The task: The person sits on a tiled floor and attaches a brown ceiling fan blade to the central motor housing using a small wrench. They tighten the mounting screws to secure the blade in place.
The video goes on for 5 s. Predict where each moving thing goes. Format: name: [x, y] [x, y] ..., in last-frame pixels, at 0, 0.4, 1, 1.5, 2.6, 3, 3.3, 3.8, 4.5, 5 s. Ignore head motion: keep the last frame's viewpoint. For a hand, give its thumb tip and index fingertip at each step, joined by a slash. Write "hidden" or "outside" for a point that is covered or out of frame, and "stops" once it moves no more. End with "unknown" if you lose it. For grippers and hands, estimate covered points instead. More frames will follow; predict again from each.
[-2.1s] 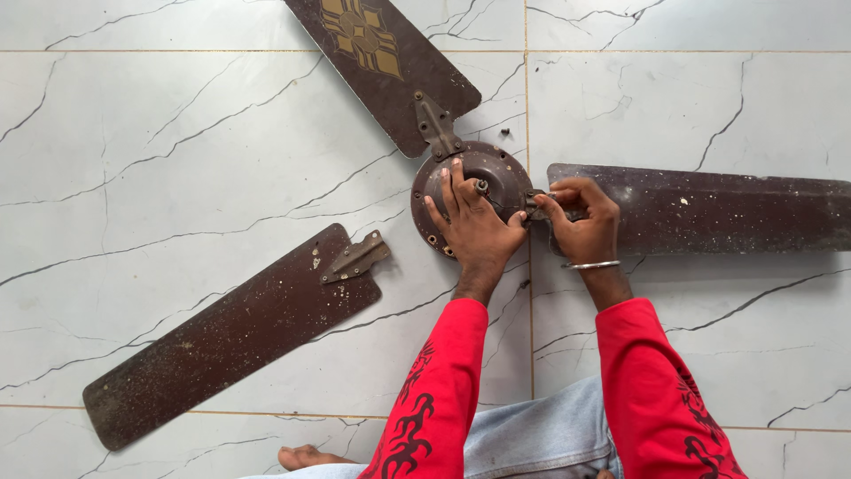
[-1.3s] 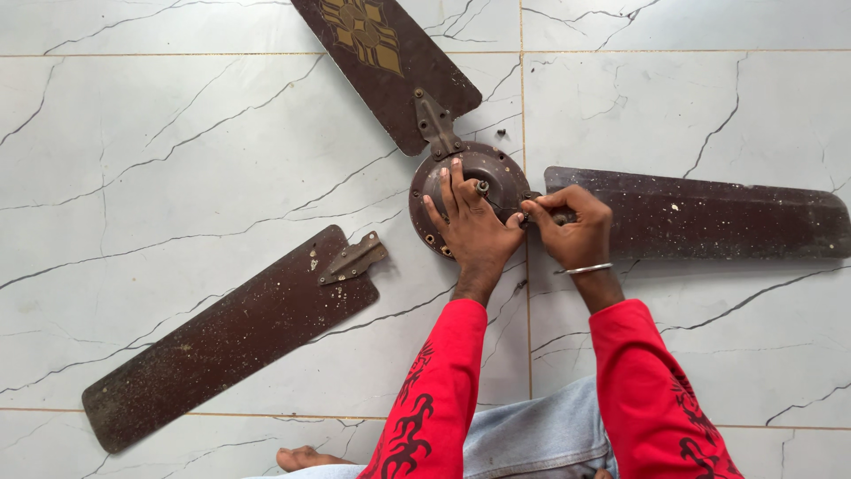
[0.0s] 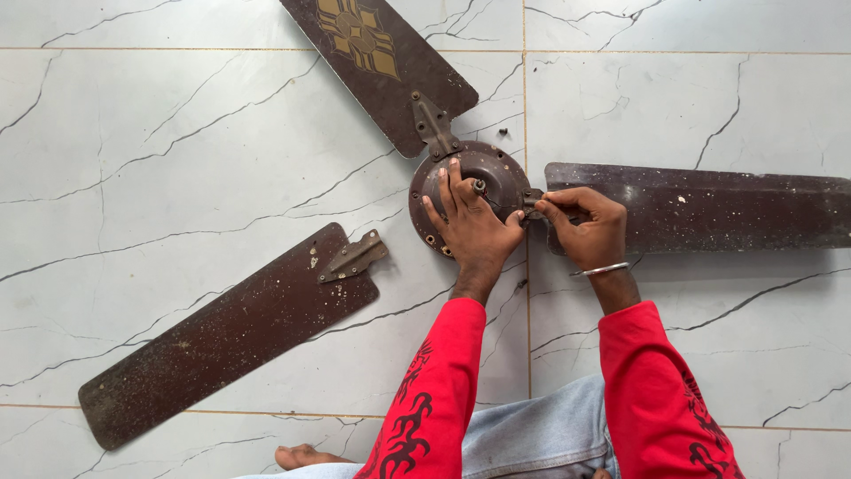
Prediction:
right hand: [540, 203]/[549, 193] [532, 212]/[531, 198] [533, 202]/[540, 194] [538, 197]/[545, 194] [532, 204]/[534, 191] [547, 194]/[547, 188] [545, 195]/[545, 190] [585, 186]/[577, 179] [544, 199]/[546, 189] [533, 204]/[538, 190]

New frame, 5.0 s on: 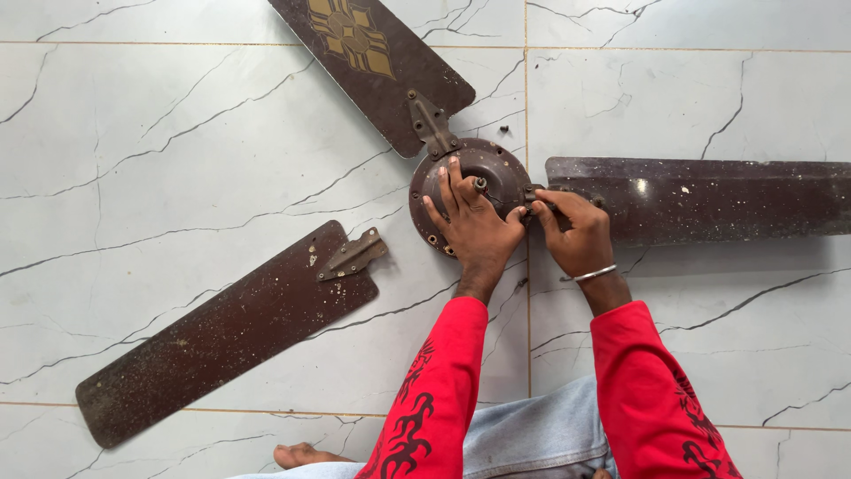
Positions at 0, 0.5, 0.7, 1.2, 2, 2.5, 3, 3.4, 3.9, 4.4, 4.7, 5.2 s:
brown ceiling fan motor with two blades: [471, 196] [470, 194] [470, 196] [470, 195] [470, 194] [461, 194] [473, 193] [481, 182] [485, 177] [467, 186] [467, 192] [471, 192]
loose brown speckled fan blade: [225, 334] [225, 334] [225, 334] [225, 334] [225, 334] [225, 334] [225, 334] [225, 334] [222, 318] [212, 336] [215, 353] [219, 358]
small metal wrench: [535, 193] [534, 193] [535, 192] [535, 195] [535, 197] [663, 189] [521, 263] [543, 231] [527, 225] [497, 251] hidden hidden
left hand: [520, 210]/[474, 177] [521, 209]/[474, 176] [522, 211]/[469, 174] [519, 209]/[472, 175] [521, 211]/[474, 176] [503, 190]/[459, 172] [484, 229]/[462, 182] [393, 252]/[358, 225] [372, 298]/[335, 222] [363, 313]/[313, 245] [361, 317]/[307, 245] [370, 331]/[329, 244]
right hand: [535, 203]/[540, 189] [539, 200]/[540, 185] [543, 201]/[543, 182] [545, 205]/[544, 191] [544, 196]/[548, 186] [673, 199]/[662, 189] [503, 282]/[527, 266] [532, 236]/[535, 219] [524, 231]/[525, 195] [490, 255]/[496, 213] [486, 269]/[482, 231] [483, 277]/[471, 236]

